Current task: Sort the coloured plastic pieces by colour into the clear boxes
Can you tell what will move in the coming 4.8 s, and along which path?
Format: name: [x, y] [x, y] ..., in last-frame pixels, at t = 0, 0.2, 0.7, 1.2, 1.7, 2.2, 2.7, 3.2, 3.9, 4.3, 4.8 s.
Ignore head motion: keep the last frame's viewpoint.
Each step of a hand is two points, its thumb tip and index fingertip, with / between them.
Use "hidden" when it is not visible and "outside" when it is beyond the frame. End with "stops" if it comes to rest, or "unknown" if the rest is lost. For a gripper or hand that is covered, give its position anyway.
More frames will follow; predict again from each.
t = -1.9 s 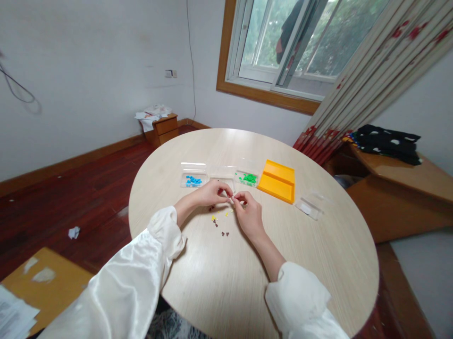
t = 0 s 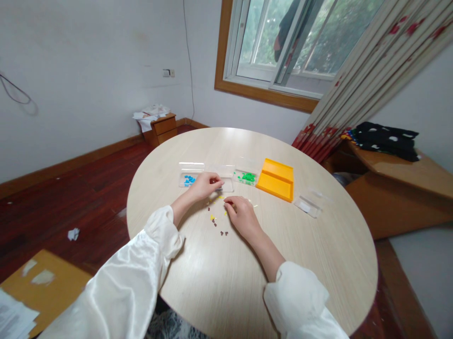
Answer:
small brown plastic piece: [225, 201] [229, 198] [230, 197] [216, 176] hidden hidden hidden hidden hidden hidden hidden
small brown plastic piece: [209, 208] [209, 208] [209, 208] [212, 209] [214, 210] [232, 195] [234, 194] [235, 190] [218, 181] hidden hidden
small brown plastic piece: [215, 224] [215, 224] [215, 224] [215, 224] [215, 224] [215, 224] [215, 224] [215, 224] [214, 224] [222, 213] [236, 196]
left hand: [223, 184]/[222, 188] [225, 188]/[225, 191] [231, 200]/[226, 205] [217, 174]/[217, 178] [218, 181]/[218, 179] [232, 196]/[233, 195] [232, 195]/[234, 196] [229, 190]/[233, 190] [217, 181]/[219, 183] [222, 182]/[223, 184] [234, 199]/[234, 196]
right hand: [227, 204]/[222, 204] [230, 202]/[227, 201] [230, 200]/[230, 202] [210, 218]/[204, 213] [216, 211]/[212, 214] [232, 194]/[233, 197] [234, 194]/[231, 195] [235, 192]/[231, 188] [221, 225]/[213, 228] [223, 211]/[221, 214] [237, 195]/[235, 199]

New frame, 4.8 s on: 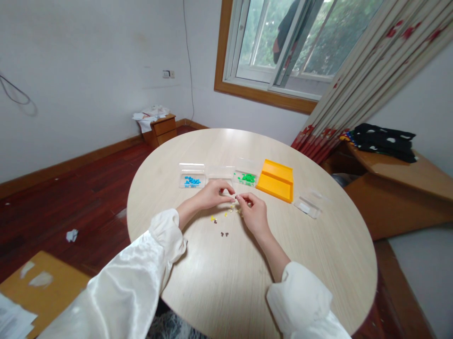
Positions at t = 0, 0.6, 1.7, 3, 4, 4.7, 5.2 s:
small brown plastic piece: [236, 197] [227, 184] hidden hidden hidden hidden hidden
small brown plastic piece: [215, 222] [215, 222] [234, 196] [215, 181] hidden hidden hidden
small brown plastic piece: [222, 234] [222, 234] [222, 234] [223, 233] [233, 203] [236, 198] [220, 181]
small brown plastic piece: [226, 234] [226, 234] [226, 234] [227, 233] hidden hidden [240, 197]
left hand: [234, 200]/[234, 197] [226, 187]/[228, 188] [235, 199]/[235, 196] [215, 180]/[215, 185] [228, 191]/[231, 193] [236, 200]/[235, 202] [218, 182]/[220, 182]
right hand: [237, 196]/[235, 200] [229, 203]/[226, 205] [235, 196]/[235, 198] [226, 241]/[220, 236] [232, 202]/[232, 208] [236, 197]/[234, 202] [238, 196]/[237, 199]

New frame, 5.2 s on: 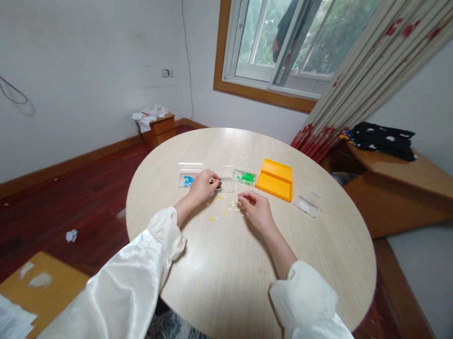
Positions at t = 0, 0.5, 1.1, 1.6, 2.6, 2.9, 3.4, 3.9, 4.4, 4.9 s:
small brown plastic piece: [239, 196] [244, 192] [239, 196] [237, 194] [219, 182] hidden hidden hidden hidden hidden
small yellow plastic piece: [220, 198] [220, 198] [220, 198] [220, 198] [220, 198] [220, 198] [220, 198] [222, 199] [221, 201] [234, 192]
left hand: [217, 181]/[219, 181] [228, 193]/[233, 193] [238, 200]/[236, 200] [234, 196]/[235, 196] [217, 182]/[220, 185] [219, 191]/[222, 193] [218, 199]/[221, 203] [217, 193]/[220, 197] stops
right hand: [237, 195]/[237, 198] [244, 191]/[243, 191] [238, 194]/[238, 197] [239, 193]/[235, 197] [227, 202]/[217, 197] [225, 204]/[215, 200] [230, 200]/[224, 199] [226, 203]/[221, 202] [224, 203]/[220, 203] [237, 194]/[231, 196]

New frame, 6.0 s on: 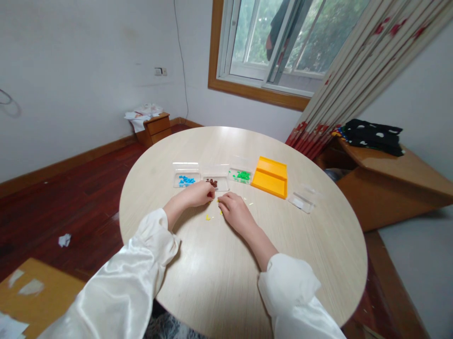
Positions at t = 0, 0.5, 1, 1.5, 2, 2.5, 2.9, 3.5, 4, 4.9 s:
small yellow plastic piece: [221, 213] [221, 213] [221, 213] [221, 213] [221, 213] [221, 211] [221, 212] [269, 183] [272, 181] hidden
right hand: [220, 204]/[215, 203] [221, 202]/[218, 205] [283, 185]/[281, 179] [228, 204]/[224, 205] [230, 204]/[228, 206] [225, 212]/[217, 213] [224, 211]/[218, 216] [270, 184]/[265, 184] [272, 185]/[268, 179] [209, 218]/[206, 222]

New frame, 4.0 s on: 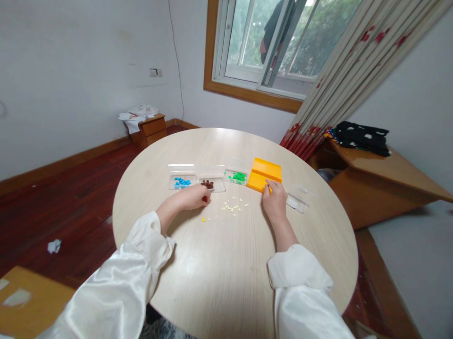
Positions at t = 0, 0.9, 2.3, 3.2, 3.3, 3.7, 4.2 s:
small yellow plastic piece: [203, 219] [202, 219] [270, 183] hidden hidden hidden hidden
left hand: [203, 204]/[206, 208] [204, 203]/[205, 208] [204, 202]/[205, 206] [221, 193]/[220, 196] [223, 193]/[221, 196] [226, 195]/[224, 197] [227, 199]/[224, 200]
right hand: [267, 186]/[262, 180] [204, 220]/[201, 224] [270, 186]/[267, 184] [224, 198]/[220, 192] [221, 198]/[220, 192] [226, 195]/[221, 193] [230, 196]/[225, 196]

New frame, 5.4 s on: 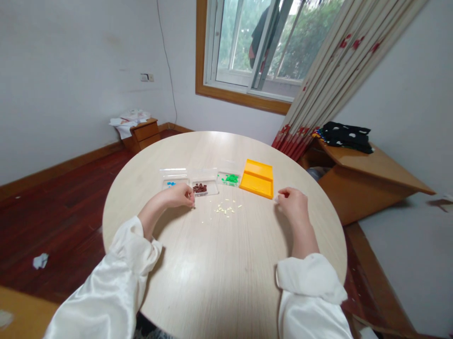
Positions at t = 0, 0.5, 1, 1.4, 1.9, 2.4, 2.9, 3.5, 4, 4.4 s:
clear box with white pieces: [278, 200] [281, 202] [254, 197] stops
left hand: [194, 206]/[191, 205] [186, 208]/[187, 209] [200, 209]/[202, 212] [208, 202]/[210, 206] [206, 215]/[213, 213] [203, 210]/[210, 213] [201, 211]/[207, 213] [199, 209]/[205, 213] [206, 206]/[212, 209] [205, 206]/[212, 209]
right hand: [280, 196]/[275, 194] [277, 212]/[274, 213] [250, 205]/[245, 206] [238, 208]/[230, 209] [225, 215]/[220, 213] [228, 216]/[221, 217] [256, 199]/[249, 197] [245, 207]/[238, 207] [240, 209]/[234, 210] [237, 213]/[230, 215]

